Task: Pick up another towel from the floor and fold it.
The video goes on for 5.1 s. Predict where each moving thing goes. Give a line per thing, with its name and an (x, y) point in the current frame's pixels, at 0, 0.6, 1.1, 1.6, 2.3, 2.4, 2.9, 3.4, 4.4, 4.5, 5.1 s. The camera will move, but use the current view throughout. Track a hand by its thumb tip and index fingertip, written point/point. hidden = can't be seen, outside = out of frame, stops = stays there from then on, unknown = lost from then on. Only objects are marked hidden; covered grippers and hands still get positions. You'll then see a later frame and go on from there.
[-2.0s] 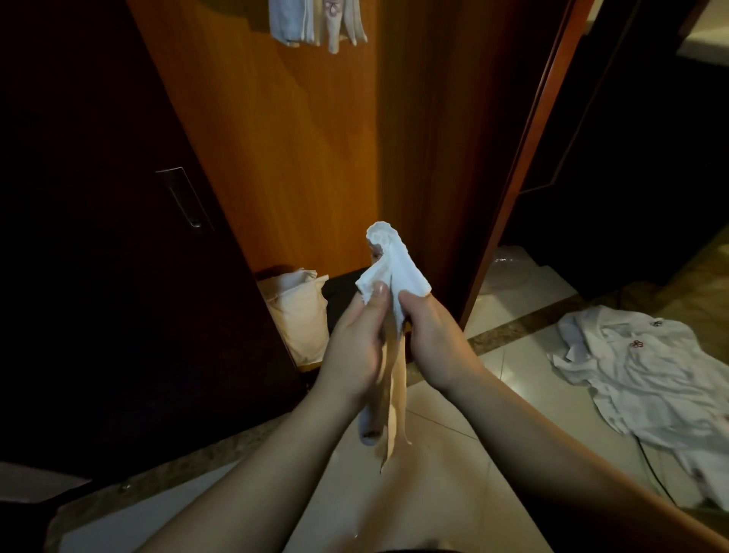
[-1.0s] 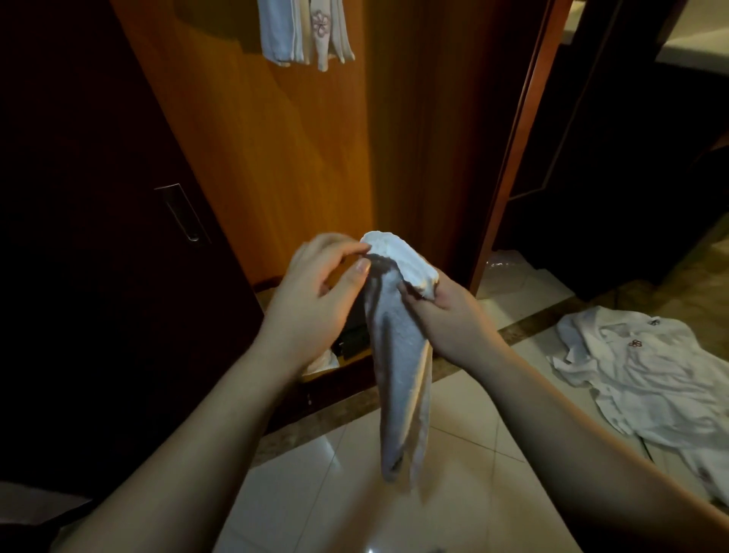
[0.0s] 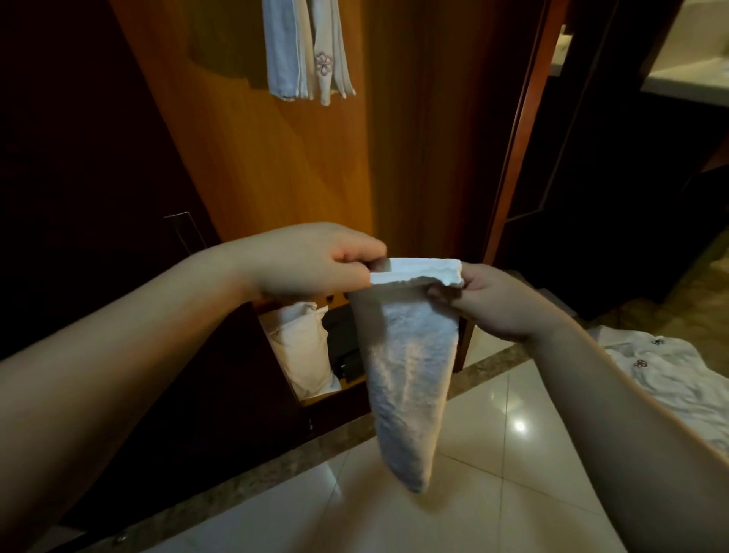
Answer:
white towel with red flower: (408, 359) (374, 300) (419, 273) (389, 254) (364, 232) (361, 230) (373, 229) (359, 211) (366, 222) (367, 225) (377, 237)
left hand: (377, 282)/(373, 292) (360, 179)/(361, 177) (404, 156)/(407, 163) (380, 108)/(375, 112) (353, 67)/(354, 70) (346, 60)/(346, 63) (339, 33)/(344, 43) (322, 3)/(339, 18) (285, 29)/(292, 40) (291, 31)/(294, 47) (302, 44)/(299, 58)
right hand: (422, 284)/(399, 273) (412, 169)/(393, 184) (467, 165)/(417, 181) (413, 258)/(434, 240) (385, 240)/(386, 229) (391, 235)/(386, 234) (400, 223)/(403, 203) (392, 210)/(374, 232) (405, 184)/(393, 223) (386, 196)/(383, 216) (385, 241)/(395, 234)

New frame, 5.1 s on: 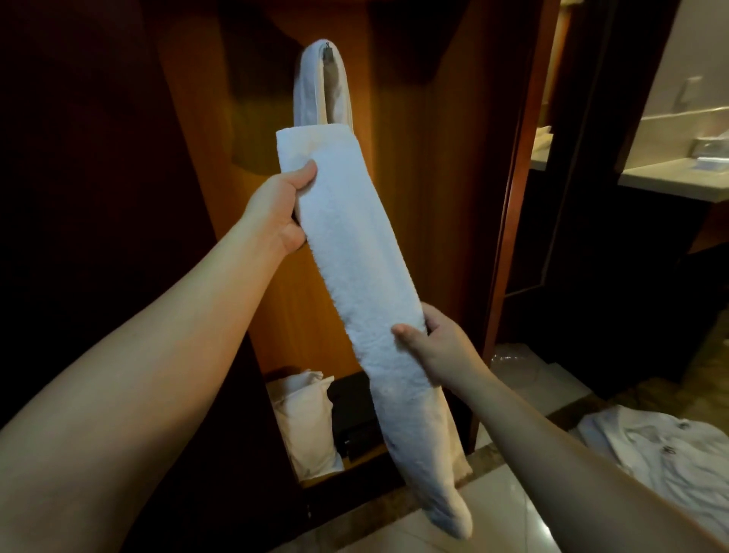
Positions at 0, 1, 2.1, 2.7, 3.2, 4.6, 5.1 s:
white towel with red flower: (378, 316) (396, 355) (418, 291) (390, 197) (431, 178) (346, 137) (354, 117)
left hand: (324, 172)/(321, 179) (347, 200)/(338, 208) (402, 321)/(401, 314) (392, 275)/(366, 245) (352, 320)/(346, 310) (276, 167)/(329, 169) (305, 123)/(315, 124)
right hand: (384, 321)/(394, 314) (405, 367)/(397, 371) (432, 237)/(429, 253) (398, 153)/(409, 167) (450, 135)/(467, 144) (333, 94)/(345, 123) (390, 91)/(397, 105)

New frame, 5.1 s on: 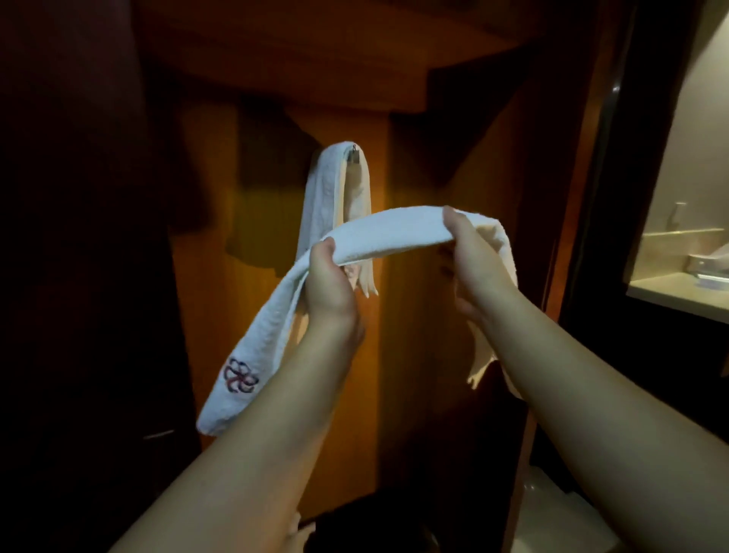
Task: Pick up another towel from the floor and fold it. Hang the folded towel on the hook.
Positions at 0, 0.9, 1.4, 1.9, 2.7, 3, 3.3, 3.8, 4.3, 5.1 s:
white towel with red flower: (387, 230) (353, 116) (330, 143) (289, 177) (294, 229) (294, 229) (294, 229) hidden hidden hidden
left hand: (333, 240)/(345, 241) (301, 95)/(310, 112) (278, 111)/(294, 128) (267, 185)/(289, 203) (327, 285)/(318, 294) (374, 337)/(359, 329) (418, 454)/(403, 433) outside outside outside
right hand: (445, 212)/(446, 226) (429, 126)/(424, 132) (393, 148)/(385, 153) (378, 201)/(362, 217) (396, 269)/(389, 290) (423, 335)/(426, 330) (459, 473)/(467, 454) outside outside outside

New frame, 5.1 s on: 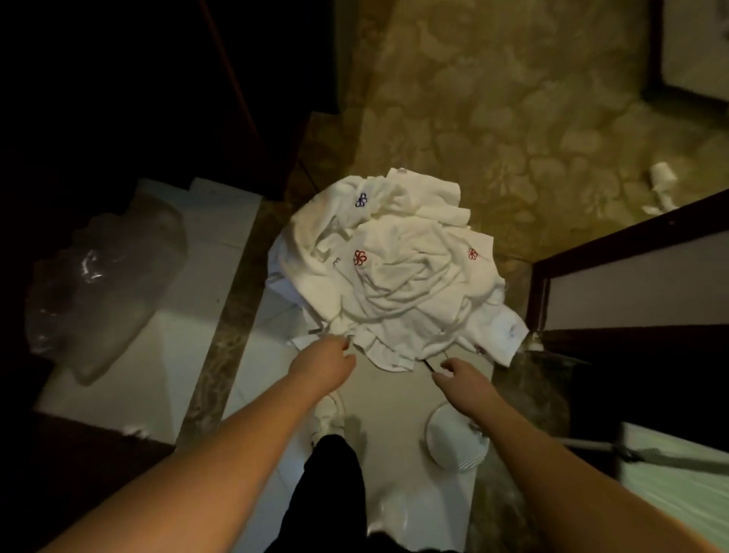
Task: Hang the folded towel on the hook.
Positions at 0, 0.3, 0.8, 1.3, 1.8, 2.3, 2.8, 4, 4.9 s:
white towel with red flower: (404, 274) (404, 274) (398, 267) (405, 275) (406, 272) (396, 220) hidden hidden hidden
left hand: (351, 354)/(345, 355) (377, 301)/(376, 301) (395, 266)/(393, 267) (404, 272)/(399, 278) (372, 266)/(352, 266) (238, 256)/(196, 255) unknown
right hand: (434, 374)/(441, 364) (434, 310)/(442, 304) (401, 269)/(398, 252) (409, 276)/(410, 272) (445, 229)/(457, 237) (595, 81)/(616, 101) unknown

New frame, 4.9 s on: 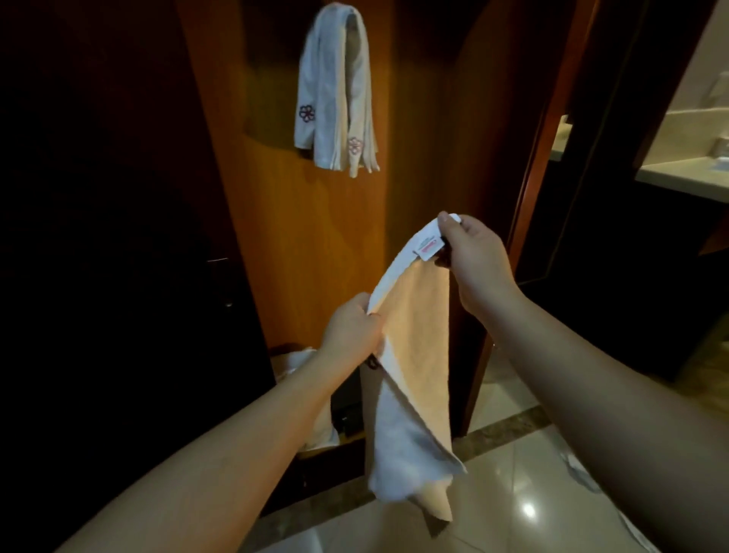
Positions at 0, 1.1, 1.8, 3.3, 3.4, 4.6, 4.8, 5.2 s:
white towel with red flower: (410, 371) (322, 398) (301, 455) (297, 448) (301, 447) (304, 384) (298, 385) (310, 405)
left hand: (373, 316)/(387, 309) (191, 302)/(206, 300) (256, 371)/(272, 374) (276, 348)/(318, 363) (287, 360)/(293, 352) (231, 264)/(234, 272) (223, 247)/(226, 255) (245, 263)/(251, 271)
right hand: (440, 212)/(427, 233) (455, 258)/(442, 267) (373, 386)/(367, 386) (326, 378)/(321, 355) (329, 365)/(317, 346) (424, 271)/(404, 280) (410, 253)/(395, 261) (395, 321)/(383, 309)

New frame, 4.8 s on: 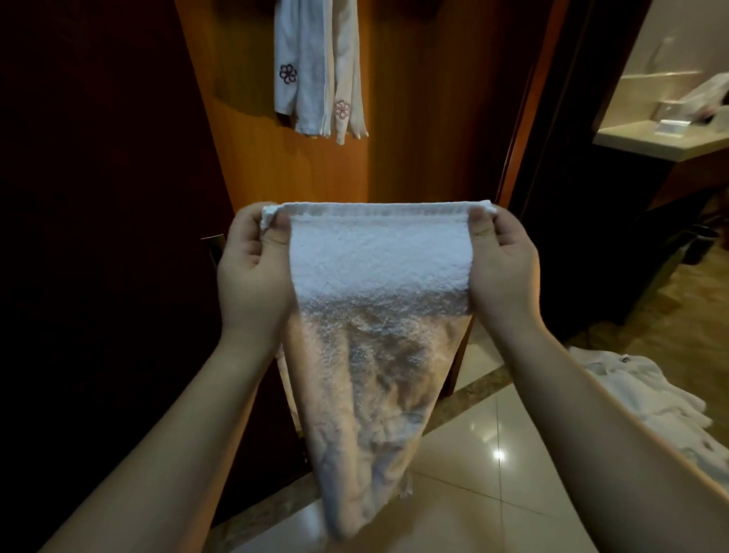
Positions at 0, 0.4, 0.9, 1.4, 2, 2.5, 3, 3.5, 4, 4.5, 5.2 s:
white towel with red flower: (376, 342) (375, 366) (388, 366) (401, 389) (378, 445) (377, 416) (376, 411) (378, 393) (389, 320) (376, 284) (376, 276)
left hand: (281, 204)/(290, 210) (297, 222)/(307, 230) (320, 266)/(320, 264) (329, 331)/(343, 339) (331, 371)/(343, 374) (372, 372)/(381, 349) (365, 335)/(402, 355) (376, 322)/(382, 303) (385, 216)/(389, 213) (378, 121)/(384, 126) (354, 87)/(376, 88)
right hand: (479, 199)/(455, 211) (444, 276)/(424, 267) (471, 252)/(452, 252) (458, 307)/(441, 307) (432, 391)/(416, 381) (382, 385)/(374, 359) (381, 384)/(367, 366) (403, 291)/(389, 274) (416, 331)/(405, 290) (391, 294)/(403, 279) (391, 317)/(374, 317)

